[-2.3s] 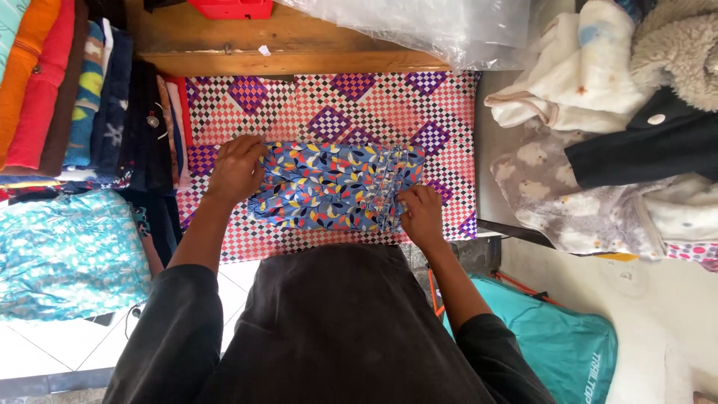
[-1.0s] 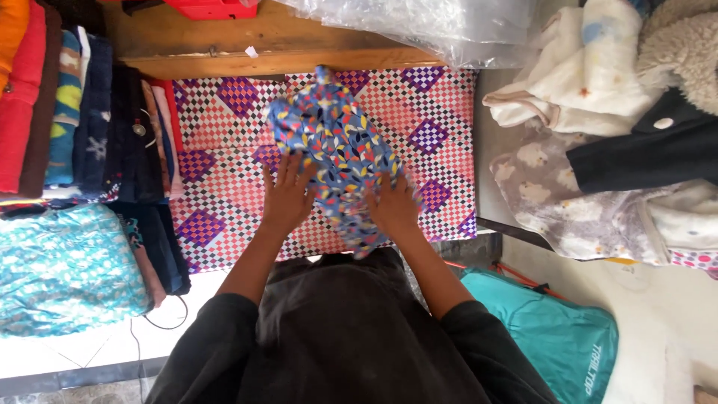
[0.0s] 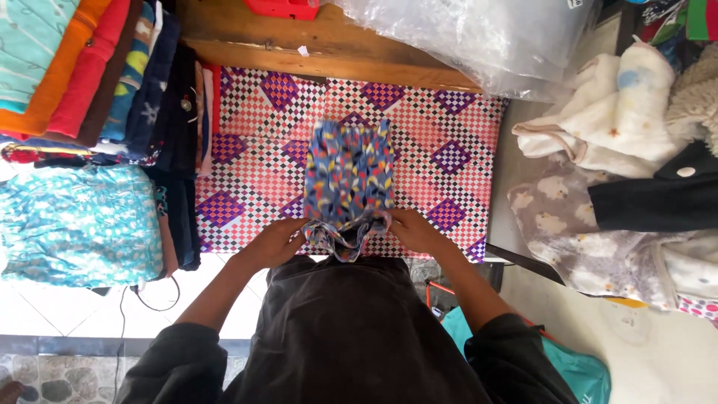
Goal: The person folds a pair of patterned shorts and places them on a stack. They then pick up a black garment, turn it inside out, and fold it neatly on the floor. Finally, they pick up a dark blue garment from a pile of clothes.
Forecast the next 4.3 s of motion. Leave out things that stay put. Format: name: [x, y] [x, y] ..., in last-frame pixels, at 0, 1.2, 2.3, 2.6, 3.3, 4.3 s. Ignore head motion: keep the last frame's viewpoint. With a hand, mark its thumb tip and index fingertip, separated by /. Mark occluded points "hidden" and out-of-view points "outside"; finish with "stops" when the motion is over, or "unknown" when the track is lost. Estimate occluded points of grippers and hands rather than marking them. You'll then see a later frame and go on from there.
blue patterned shorts: [349, 189] [348, 180] [359, 190] [365, 186] [361, 173] [357, 157]
left hand: [304, 236]/[314, 223] [329, 208]/[314, 205] [298, 191]/[294, 184] [344, 172]/[330, 170] [330, 153]/[313, 138] [358, 182]/[355, 153]
right hand: [387, 220]/[374, 216] [387, 206]/[397, 211] [371, 199]/[380, 174] [405, 163]/[407, 163] [397, 137]/[400, 146] [361, 173]/[369, 148]

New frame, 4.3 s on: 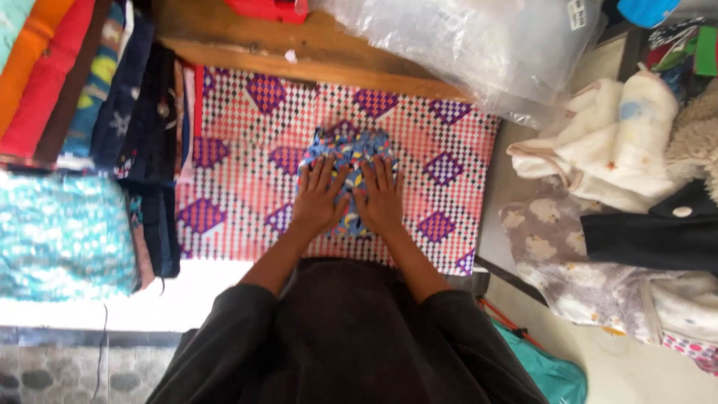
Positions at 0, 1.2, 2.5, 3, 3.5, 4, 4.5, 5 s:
blue patterned shorts: [349, 180] [217, 114] hidden hidden [274, 157] stops
left hand: [350, 195]/[348, 166] [245, 152]/[246, 132] outside outside outside outside outside outside
right hand: [354, 186]/[363, 161] [257, 152]/[260, 128] outside outside outside outside outside outside

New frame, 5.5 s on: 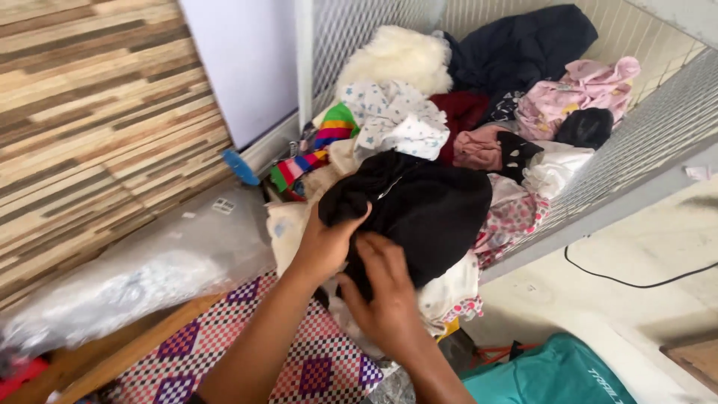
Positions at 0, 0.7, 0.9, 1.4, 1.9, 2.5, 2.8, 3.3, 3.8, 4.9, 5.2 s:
black garment with white label: [415, 213] [249, 361] [194, 392] outside outside outside outside outside outside outside outside
left hand: [369, 202]/[370, 177] [165, 330]/[186, 307] [25, 403]/[28, 377] outside outside outside outside outside outside/[152, 393] outside outside
right hand: [342, 277]/[358, 240] [276, 337]/[288, 314] [252, 359]/[267, 320] outside/[153, 391] [218, 368]/[206, 350] outside outside [252, 340]/[227, 321] outside/[196, 344] [193, 395]/outside outside

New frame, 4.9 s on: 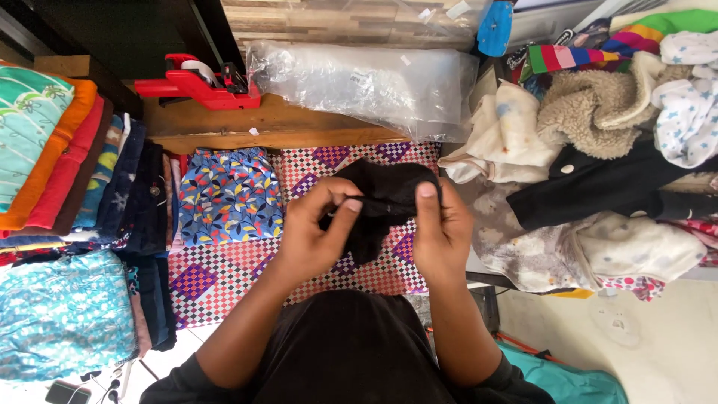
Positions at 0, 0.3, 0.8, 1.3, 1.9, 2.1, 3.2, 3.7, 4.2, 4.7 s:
black garment with white label: [379, 204] [362, 236] [378, 237] [376, 224] [359, 243] [343, 237] [364, 241] [350, 247] [359, 244] [365, 232]
left hand: [354, 201]/[360, 194] [352, 188]/[354, 200] [373, 221]/[353, 206] [366, 226]/[368, 208] [362, 225]/[364, 224] [335, 248]/[328, 253] [350, 213]/[355, 200] [354, 214]/[365, 218] [356, 218]/[368, 223] [323, 206]/[332, 183]
right hand: [432, 185]/[408, 194] [378, 225]/[382, 198] [428, 205]/[410, 217] [446, 193]/[432, 203] [374, 223]/[367, 215] [376, 248]/[374, 248] [381, 225]/[374, 217] [355, 237]/[357, 202] [375, 241]/[383, 212] [397, 215]/[395, 216]

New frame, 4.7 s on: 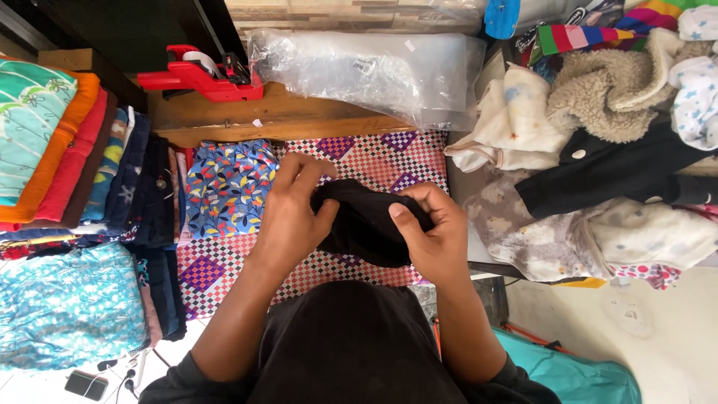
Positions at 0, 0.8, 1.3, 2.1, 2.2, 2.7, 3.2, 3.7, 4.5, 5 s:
black garment with white label: [368, 222] [378, 214] [370, 233] [380, 215] [381, 214] [377, 213] [357, 212] [367, 218] [357, 226] [373, 220]
left hand: [326, 196]/[333, 173] [323, 191]/[333, 179] [380, 222]/[392, 203] [331, 208]/[337, 171] [334, 207]/[335, 168] [314, 180]/[329, 182] [348, 211]/[370, 196] [312, 194]/[320, 166] [356, 214]/[362, 197] [337, 209]/[334, 182]
right hand: [400, 204]/[399, 205] [471, 203]/[475, 209] [398, 215]/[391, 212] [464, 195]/[457, 197] [466, 194]/[459, 196] [469, 197]/[463, 204] [361, 219]/[366, 187] [422, 196]/[416, 180] [372, 213]/[370, 206] [426, 201]/[434, 189]

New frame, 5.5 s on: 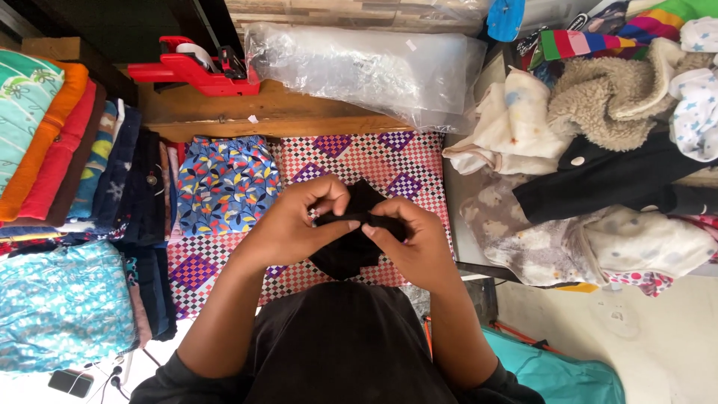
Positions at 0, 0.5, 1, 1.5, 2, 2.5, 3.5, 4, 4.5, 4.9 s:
black garment with white label: [352, 236] [371, 233] [362, 232] [356, 234] [354, 224] [360, 228] [353, 229] [339, 222] [354, 228] [360, 213]
left hand: [354, 221]/[345, 211] [364, 230]/[372, 214] [367, 219]/[376, 216] [368, 219]/[349, 221] [343, 182]/[341, 190] [353, 219]/[357, 220] [348, 235]/[352, 207] [315, 183]/[327, 181] [342, 215]/[344, 184] [327, 188]/[333, 175]
right hand: [369, 230]/[371, 220] [404, 225]/[404, 206] [382, 220]/[383, 209] [381, 218]/[379, 215] [381, 211]/[371, 220] [402, 189]/[389, 199] [388, 196]/[377, 204] [365, 223]/[367, 214] [381, 198]/[377, 191] [392, 210]/[401, 204]

